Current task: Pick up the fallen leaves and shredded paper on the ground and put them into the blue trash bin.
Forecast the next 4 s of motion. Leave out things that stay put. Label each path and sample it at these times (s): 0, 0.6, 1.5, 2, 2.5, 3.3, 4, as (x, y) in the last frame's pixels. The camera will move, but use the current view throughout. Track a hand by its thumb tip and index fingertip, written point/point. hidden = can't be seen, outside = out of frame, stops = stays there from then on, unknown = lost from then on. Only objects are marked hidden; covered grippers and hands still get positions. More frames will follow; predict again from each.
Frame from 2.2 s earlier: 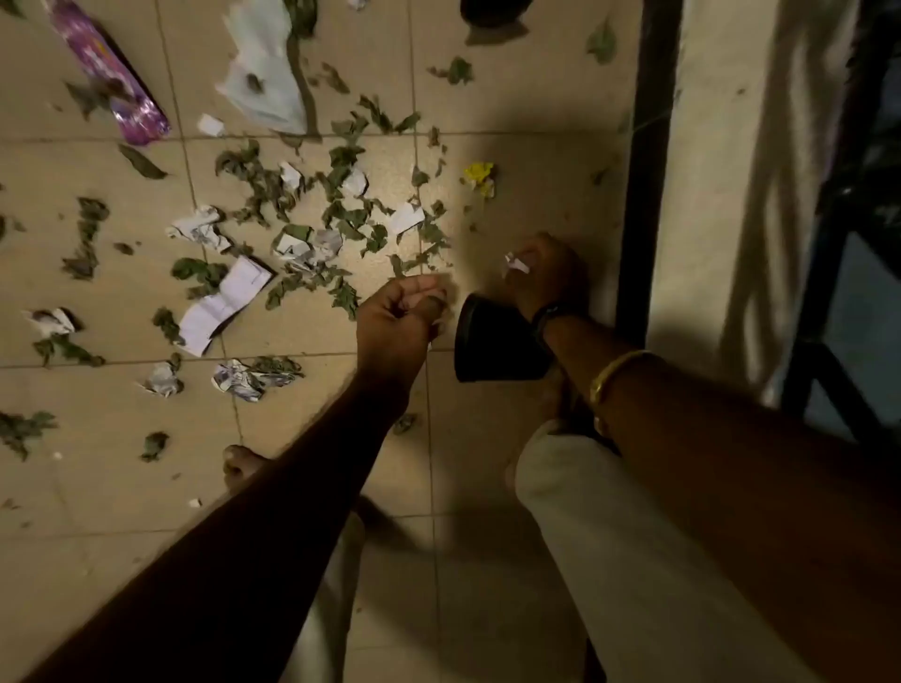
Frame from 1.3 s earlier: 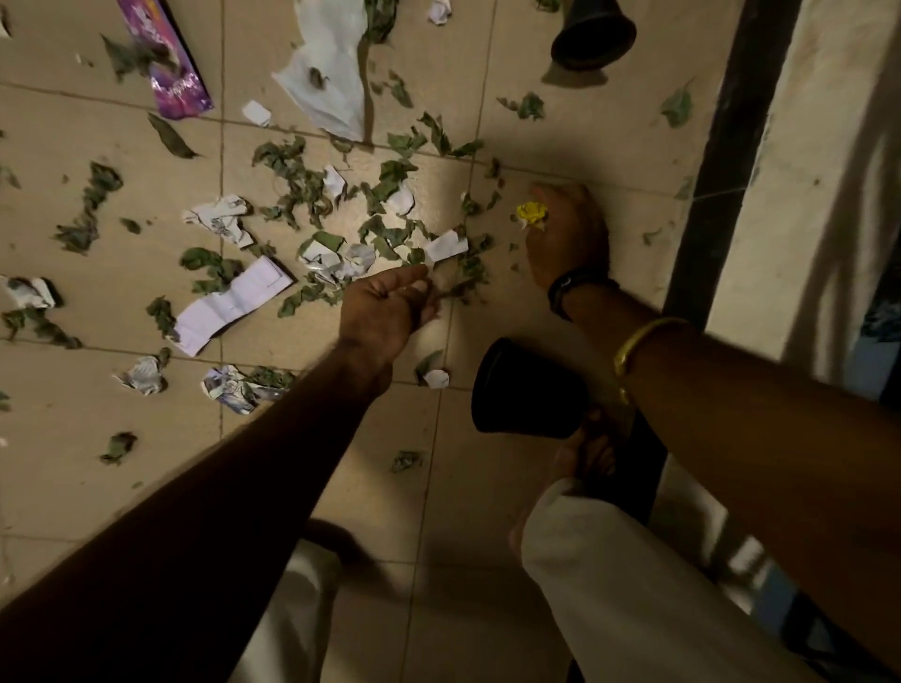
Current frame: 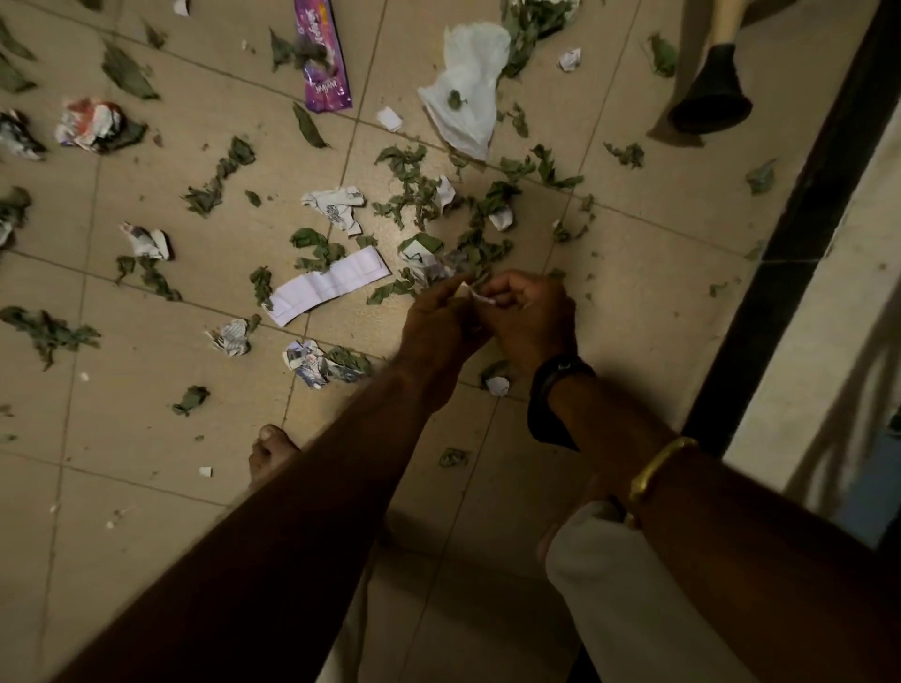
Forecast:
white paper slip: (473, 293) (418, 320) hidden hidden hidden hidden hidden
bunch of leaves and paper bits: (486, 237) (464, 246) (461, 332) (455, 362) (454, 391) (407, 411) (393, 418)
left hand: (469, 296)/(487, 287) (411, 303)/(419, 312) (459, 319)/(468, 314) (449, 342)/(456, 343) (480, 362)/(476, 360) (419, 402)/(422, 397) (407, 404)/(407, 399)
right hand: (470, 293)/(477, 295) (480, 266)/(479, 222) (567, 265)/(555, 236) (491, 329)/(505, 295) (461, 362)/(474, 351) (460, 387)/(463, 385) (442, 457)/(459, 433)

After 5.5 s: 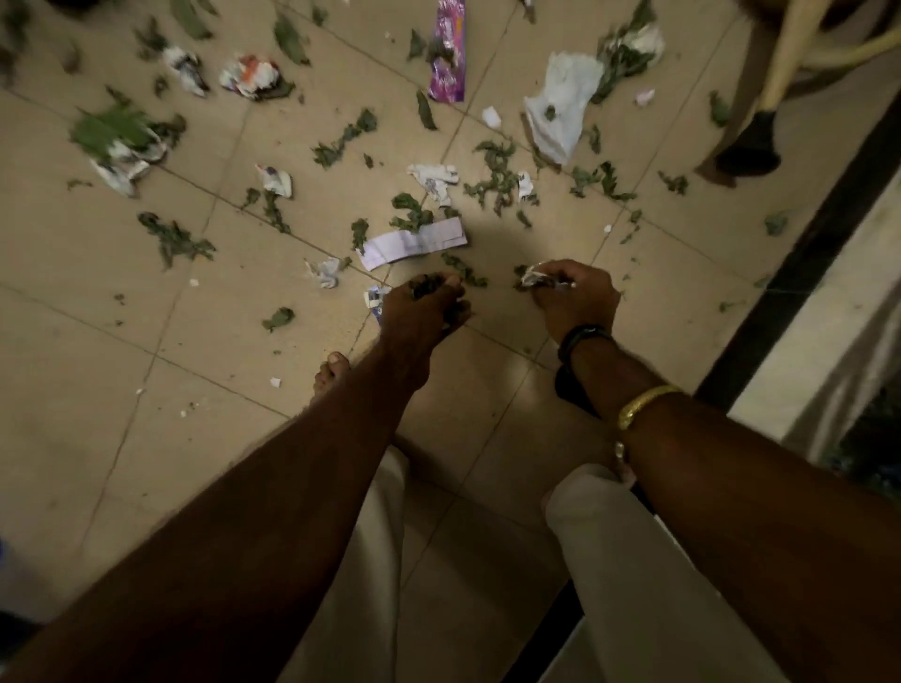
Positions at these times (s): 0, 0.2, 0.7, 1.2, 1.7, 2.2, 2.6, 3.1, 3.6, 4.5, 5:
bunch of leaves and paper bits: (439, 296) (420, 280) (102, 302) outside outside outside outside outside outside outside hidden
crumpled paper with leaves: (538, 277) (529, 268) hidden hidden hidden hidden outside outside hidden hidden hidden
left hand: (456, 285)/(457, 286) (416, 274)/(420, 277) unknown
right hand: (528, 286)/(530, 274) (514, 298)/(520, 267) unknown

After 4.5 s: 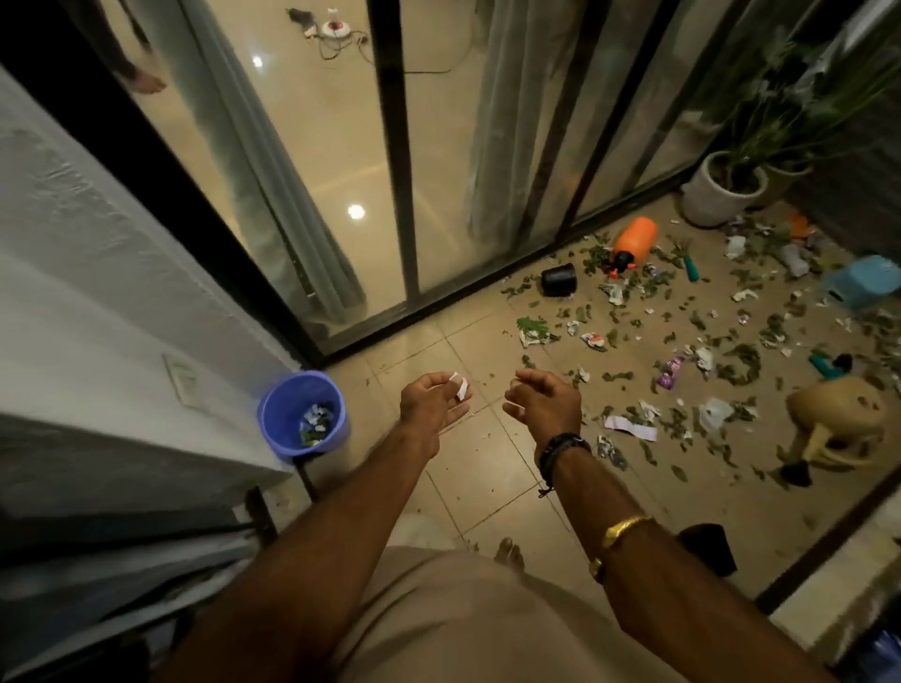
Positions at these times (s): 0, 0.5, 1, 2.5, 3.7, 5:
left hand: (458, 380)/(455, 376) (288, 383)/(289, 380) (275, 365)/(283, 368) (790, 419)/(789, 422) (654, 458)/(655, 457) (611, 431)/(610, 429)
right hand: (518, 390)/(519, 376) (343, 364)/(339, 352) (325, 334)/(327, 324) (837, 465)/(842, 463) (676, 471)/(676, 468) (631, 428)/(629, 422)

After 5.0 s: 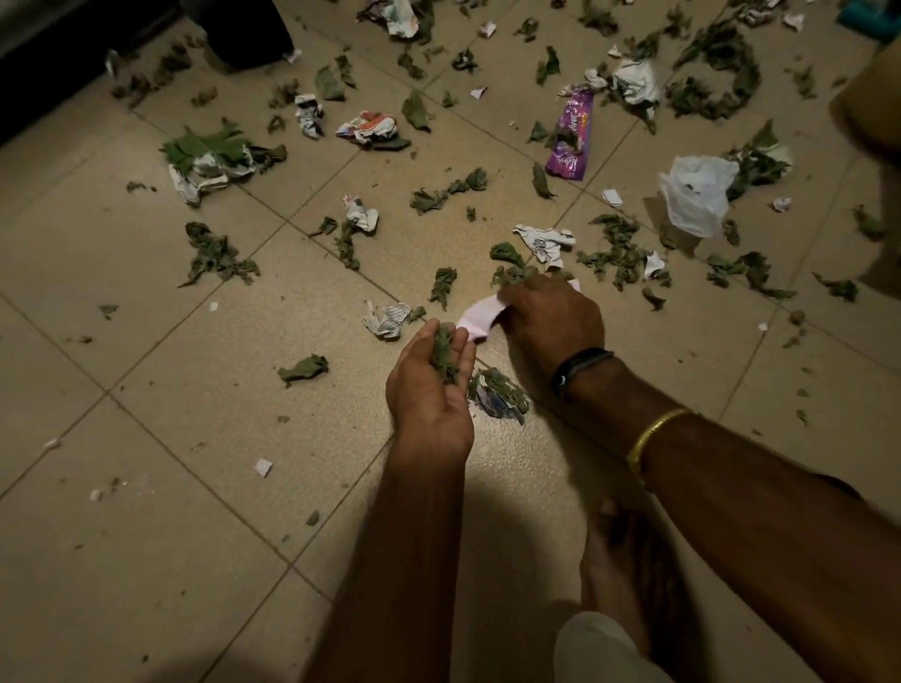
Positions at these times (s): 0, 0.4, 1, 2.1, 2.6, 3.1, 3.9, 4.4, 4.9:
long pale paper strip: (486, 313) (466, 354) (390, 396) (456, 421) (436, 397) (442, 402) (384, 439) (368, 443) (366, 446)
crumpled blue printed paper: (496, 397) (478, 395) (451, 393) (464, 396) (440, 372) (446, 380) (386, 418) (371, 423) (366, 426)
clump of green leaves: (510, 263) (510, 263) (510, 263) (510, 263) (504, 273) (455, 343) (391, 377) (381, 377) (379, 392)
wilted green leaf: (443, 286) (443, 286) (443, 286) (443, 286) (443, 286) (443, 286) (443, 286) (429, 315) (364, 396)
left hand: (446, 332)/(450, 327) (455, 308)/(508, 317) (383, 398)/(370, 355) (451, 366)/(452, 361) (437, 343)/(434, 325) (437, 338)/(442, 333) (374, 377)/(371, 365) (361, 382)/(356, 370) (344, 376)/(370, 370)
right hand: (508, 301)/(504, 290) (507, 331)/(497, 321) (468, 388)/(449, 376) (486, 361)/(483, 352) (499, 294)/(509, 248) (470, 331)/(466, 322) (454, 335)/(448, 333) (426, 310)/(419, 312) (350, 387)/(347, 353)

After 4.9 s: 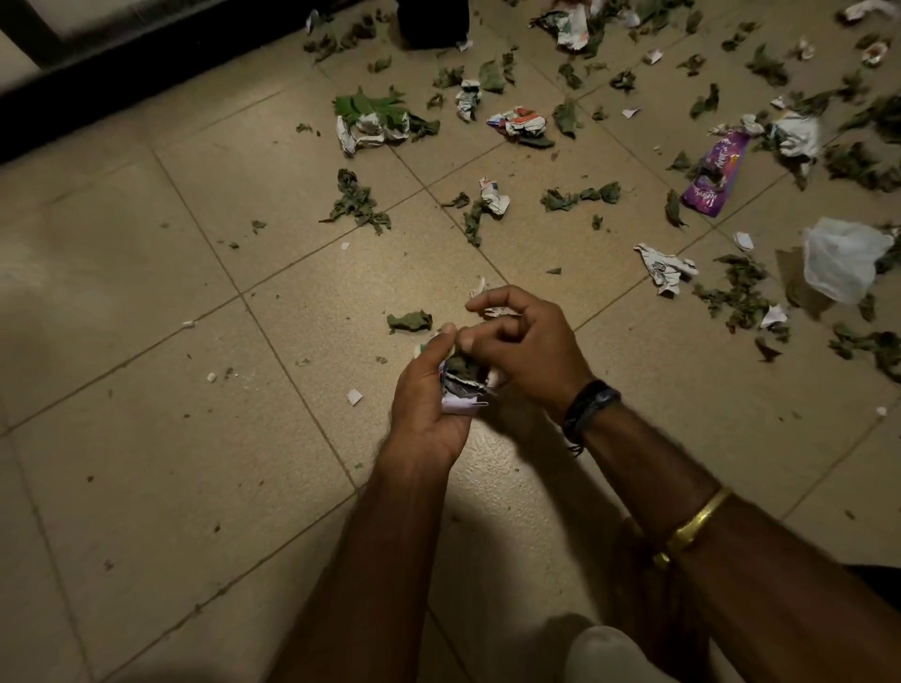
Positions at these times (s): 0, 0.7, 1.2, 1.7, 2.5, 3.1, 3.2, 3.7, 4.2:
long pale paper strip: (462, 401) (372, 409) (293, 408) hidden hidden hidden hidden hidden hidden
crumpled blue printed paper: (463, 384) (375, 393) (297, 391) hidden hidden hidden hidden hidden hidden
crumpled white paper: (491, 300) (407, 338) (402, 291) outside hidden hidden hidden hidden hidden
clump of green leaves: (463, 365) (378, 365) (313, 363) (43, 289) outside outside stops
left hand: (460, 332)/(478, 335) (366, 344)/(355, 343) (286, 337)/(268, 338) unknown
right hand: (468, 341)/(473, 310) (409, 328)/(404, 323) (404, 303)/(398, 272) unknown

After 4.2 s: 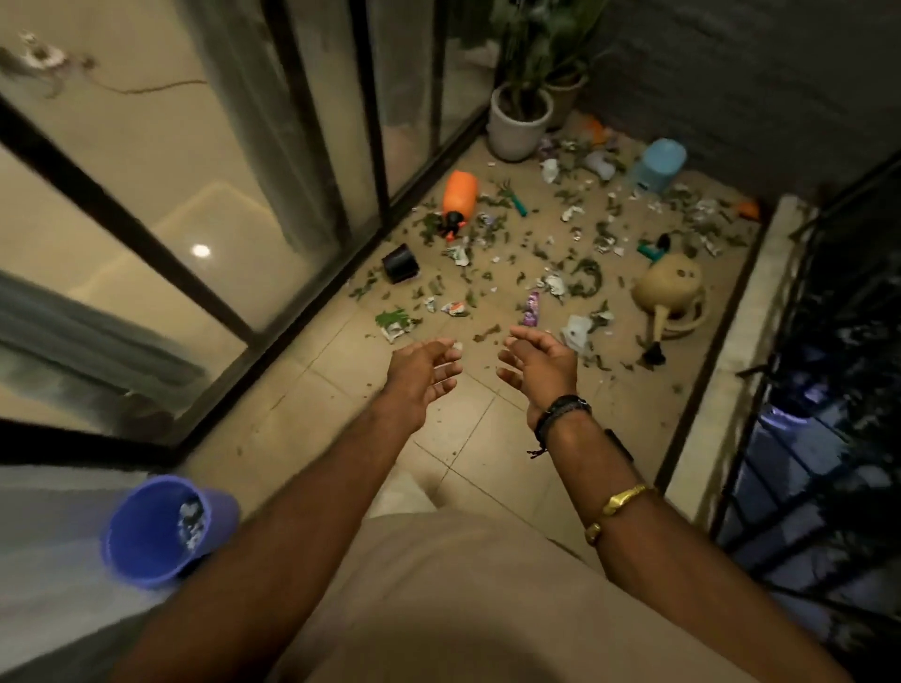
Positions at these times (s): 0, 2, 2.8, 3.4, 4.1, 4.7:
bunch of small green leaves: hidden (684, 380) (678, 379) (644, 364) (604, 346) (597, 350)
left hand: (451, 345)/(455, 344) (648, 387)/(652, 391) (651, 374)/(653, 378) (618, 351)/(628, 358) (603, 343)/(610, 345) (592, 348)/(598, 351)
right hand: (511, 344)/(509, 334) (665, 422)/(666, 425) (680, 394)/(678, 383) (619, 357)/(618, 355) (621, 351)/(619, 345) (617, 367)/(619, 365)

